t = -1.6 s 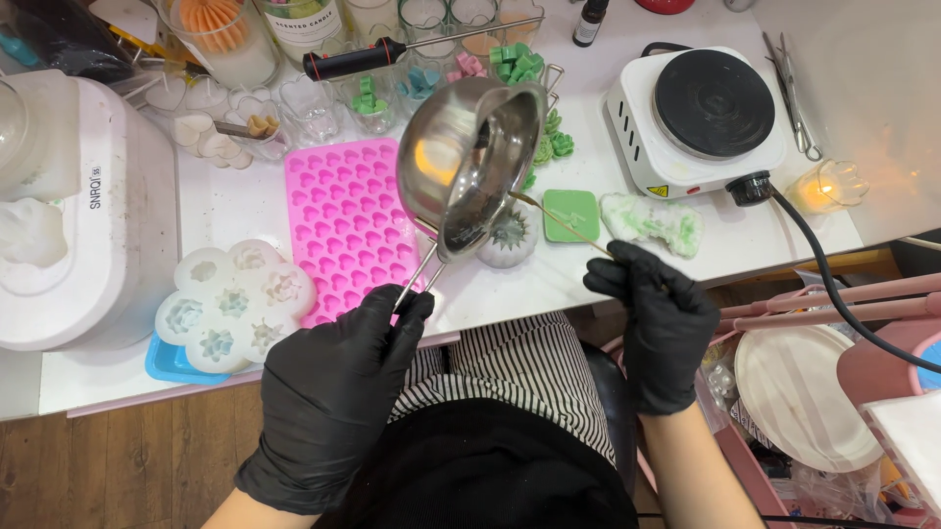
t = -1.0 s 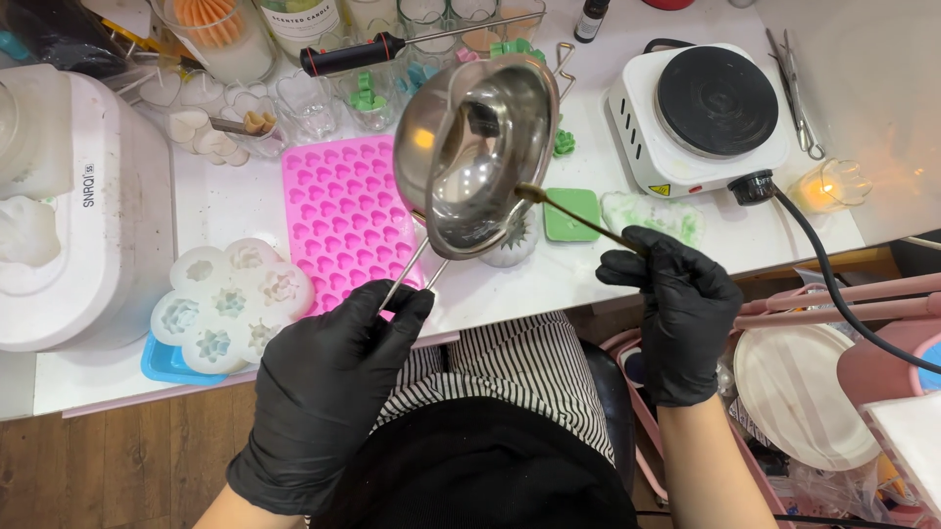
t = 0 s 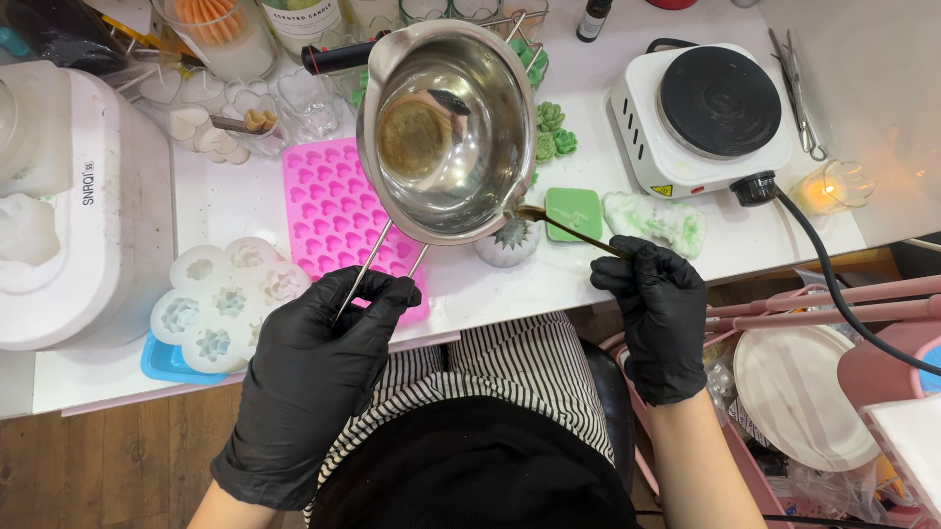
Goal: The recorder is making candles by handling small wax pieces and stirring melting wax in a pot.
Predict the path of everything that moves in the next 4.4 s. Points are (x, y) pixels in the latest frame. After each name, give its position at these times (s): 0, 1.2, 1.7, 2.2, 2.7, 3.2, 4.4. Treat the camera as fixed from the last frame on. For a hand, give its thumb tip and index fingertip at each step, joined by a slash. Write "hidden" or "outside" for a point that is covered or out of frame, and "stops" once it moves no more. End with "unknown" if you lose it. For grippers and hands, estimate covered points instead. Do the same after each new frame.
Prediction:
stainless steel melting pot with wire handle: (447, 132) (452, 127) (453, 132) (453, 134) (452, 137) (446, 144) (726, 66)
long gold stirring spoon: (578, 235) (579, 233) (578, 237) (579, 238) (578, 235) (591, 226) (793, 70)
left hand: (395, 304)/(406, 292) (404, 288)/(413, 283) (406, 287)/(416, 288) (404, 284)/(416, 289) (400, 283)/(416, 290) (397, 285)/(413, 292) (660, 145)/(662, 187)
right hand: (644, 255)/(625, 244) (644, 246)/(626, 238) (642, 250)/(624, 241) (642, 251)/(625, 242) (643, 252)/(628, 242) (660, 244)/(640, 235) (703, 231)/(698, 237)

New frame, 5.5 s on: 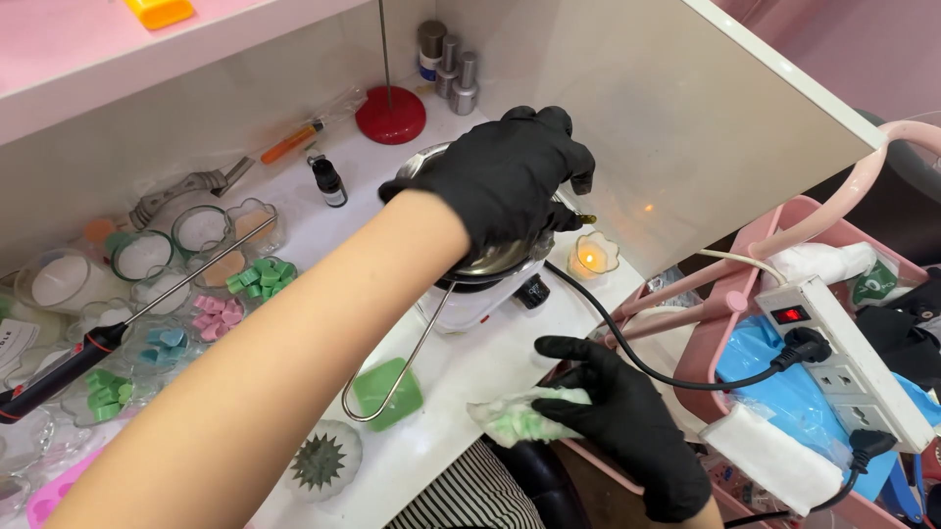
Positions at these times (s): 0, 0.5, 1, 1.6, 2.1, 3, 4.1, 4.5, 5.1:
stainless steel melting pot with wire handle: (482, 235) (482, 235) (482, 235) (482, 235) (467, 226) (472, 221) stops
long gold stirring spoon: (579, 219) (513, 160) (395, 178) (326, 195) (308, 268) (338, 320) (319, 325) (316, 341) (402, 218)
green-stained white tissue: (525, 416) (630, 353) (624, 179) (537, 180) (442, 219) hidden (541, 239) (601, 300) (483, 366)
left hand: (563, 232)/(579, 191) (525, 111)/(501, 95) (302, 143)/(306, 160) (258, 183)/(253, 186) (451, 341)/(389, 317) (455, 324)/(413, 327) (455, 321)/(413, 316) (452, 320)/(408, 330) (350, 159)/(353, 87)
right hand: (541, 405)/(547, 360) (661, 359)/(656, 332) (629, 190)/(646, 133) (543, 187)/(498, 159) (451, 210)/(443, 202) (498, 251)/(499, 250) (574, 283)/(543, 257) (621, 300)/(592, 277) (494, 370)/(497, 330)

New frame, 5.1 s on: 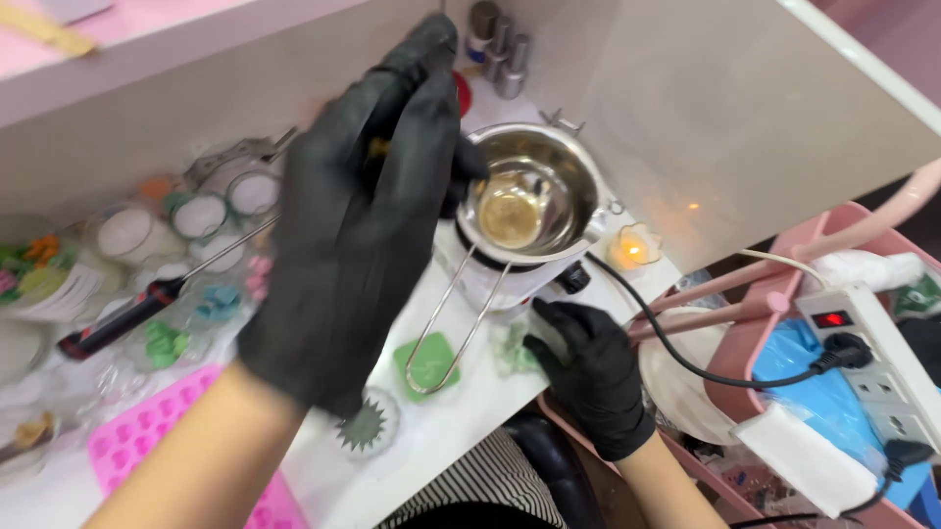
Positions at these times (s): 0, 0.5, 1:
long gold stirring spoon: (473, 187) (479, 206) (475, 190)
green-stained white tissue: (520, 345) (522, 367) (522, 367)
left hand: (447, 119)/(449, 49) (455, 133)/(464, 147) (310, 371)/(326, 326)
right hand: (528, 351)/(534, 313) (566, 347)/(571, 323) (395, 339)/(360, 292)

